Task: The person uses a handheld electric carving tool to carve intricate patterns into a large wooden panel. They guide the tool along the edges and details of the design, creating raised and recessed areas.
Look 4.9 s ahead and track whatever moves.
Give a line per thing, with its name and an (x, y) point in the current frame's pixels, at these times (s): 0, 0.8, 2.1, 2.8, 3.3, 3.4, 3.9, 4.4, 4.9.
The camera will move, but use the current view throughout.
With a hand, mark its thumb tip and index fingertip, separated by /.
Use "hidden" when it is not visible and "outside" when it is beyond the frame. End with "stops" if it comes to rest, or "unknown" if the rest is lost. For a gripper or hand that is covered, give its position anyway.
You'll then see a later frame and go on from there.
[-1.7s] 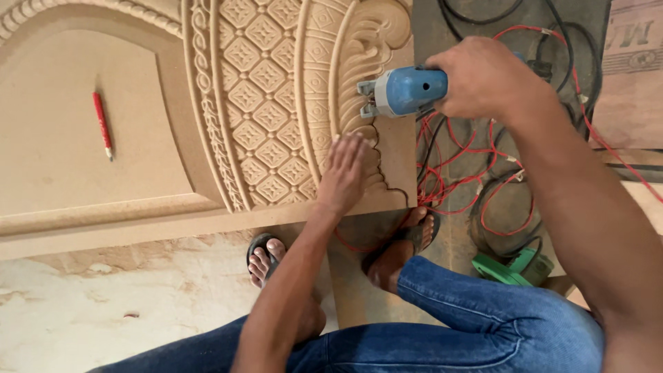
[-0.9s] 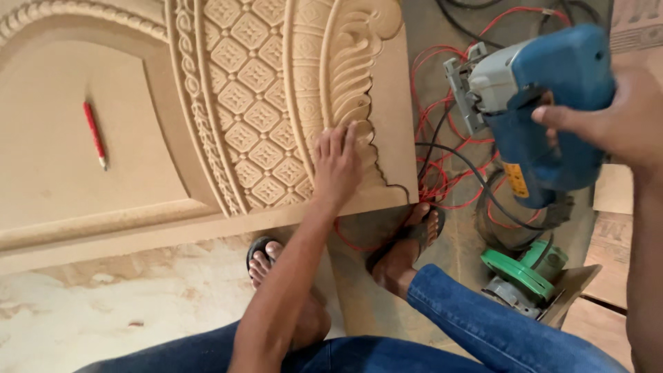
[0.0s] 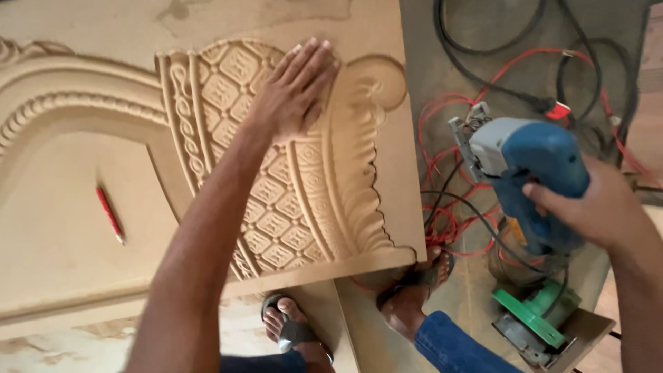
blue and gray electric jigsaw: (526, 176) (460, 174) (423, 195) (419, 202) (420, 193) (419, 189) (418, 182) (402, 187) (406, 185)
left hand: (324, 96)/(336, 60) (322, 91)/(336, 52) (349, 138)/(354, 126) (352, 143)/(352, 127) (353, 139)/(351, 122) (352, 141)/(349, 122) (351, 140)/(349, 126) (351, 144)/(352, 129) (345, 150)/(395, 115)
right hand: (531, 193)/(543, 180) (473, 228)/(494, 180) (421, 242)/(445, 213) (418, 248)/(439, 225) (419, 238)/(440, 213) (418, 237)/(439, 213) (418, 223)/(439, 198) (399, 236)/(417, 218) (404, 231)/(421, 213)

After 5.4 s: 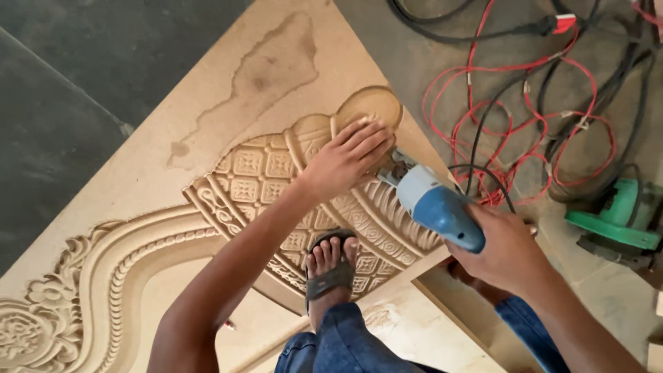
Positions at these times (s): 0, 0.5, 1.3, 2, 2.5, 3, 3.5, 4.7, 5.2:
blue and gray electric jigsaw: (435, 204) (435, 201) (419, 205) (434, 189) (433, 187) (431, 188) (429, 190) (429, 187) (427, 192)
left hand: (370, 183)/(392, 138) (363, 184)/(372, 171) (310, 172)/(333, 147) (348, 158)/(352, 151) (362, 171)/(367, 160) (359, 175)/(365, 161) stops
right hand: (449, 240)/(457, 216) (450, 239)/(458, 218) (432, 237)/(441, 211) (451, 228)/(459, 209) (449, 226)/(457, 204) (447, 226)/(455, 205) (445, 228)/(452, 207) (445, 224)/(451, 207) (438, 228)/(446, 215)

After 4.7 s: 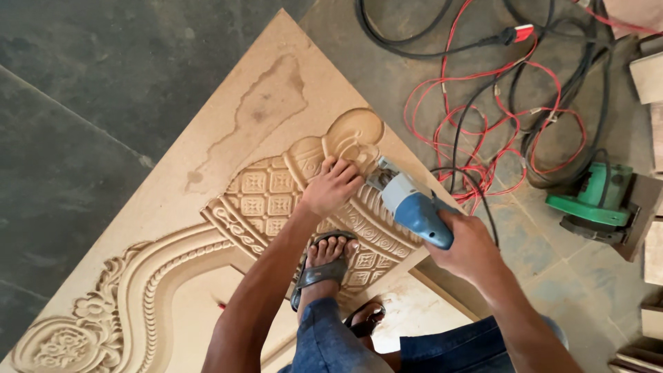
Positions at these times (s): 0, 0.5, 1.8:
right hand: (426, 239)/(431, 223) (421, 242)/(428, 230) (406, 244)/(412, 233)

